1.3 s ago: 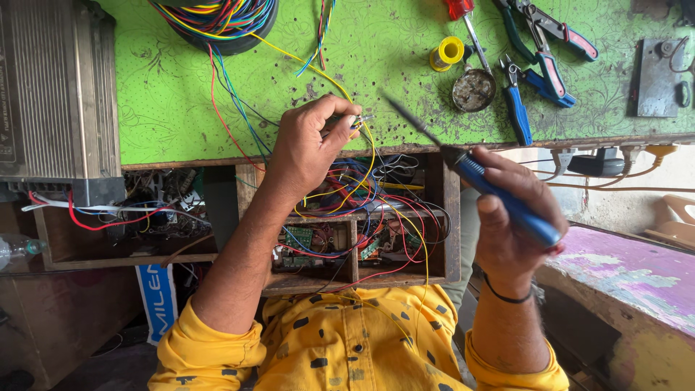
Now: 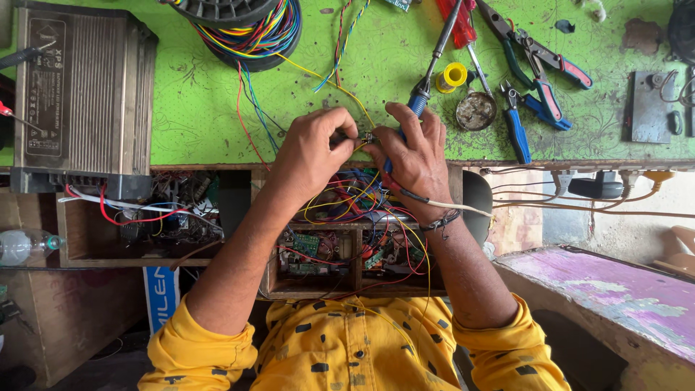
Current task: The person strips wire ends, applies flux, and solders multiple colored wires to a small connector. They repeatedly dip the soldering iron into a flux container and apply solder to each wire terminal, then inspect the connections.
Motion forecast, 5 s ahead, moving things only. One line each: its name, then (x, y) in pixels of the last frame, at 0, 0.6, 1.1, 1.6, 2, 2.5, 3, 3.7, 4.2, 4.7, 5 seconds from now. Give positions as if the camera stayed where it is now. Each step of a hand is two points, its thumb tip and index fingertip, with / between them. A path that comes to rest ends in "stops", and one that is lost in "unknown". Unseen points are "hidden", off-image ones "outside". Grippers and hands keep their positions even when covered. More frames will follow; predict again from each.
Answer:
blue-handled soldering iron: (419, 100) (411, 104) (399, 102) (420, 115) (463, 192) (396, 106) (393, 103) (392, 108) (390, 112) (382, 115) (381, 115)
small metal connector with colored wires: (366, 138) (365, 139) (360, 139) (358, 139) (356, 140) (356, 139) (358, 143) (357, 150) (355, 150) (347, 153) (344, 152)
left hand: (354, 142)/(350, 131) (353, 144)/(356, 133) (352, 143)/(353, 127) (351, 145)/(353, 133) (348, 143)/(353, 133) (346, 139)/(344, 129) (350, 151)/(351, 137) (350, 149)/(352, 138) (344, 153)/(345, 146) (338, 152)/(337, 147) (335, 153)/(335, 146)
right hand: (367, 154)/(377, 132) (364, 155)/(375, 136) (360, 152)/(371, 134) (384, 164)/(382, 145) (458, 219)/(470, 202) (358, 163)/(367, 132) (358, 161)/(365, 134) (362, 162)/(364, 138) (355, 166)/(360, 137) (348, 170)/(353, 142) (348, 170)/(351, 141)

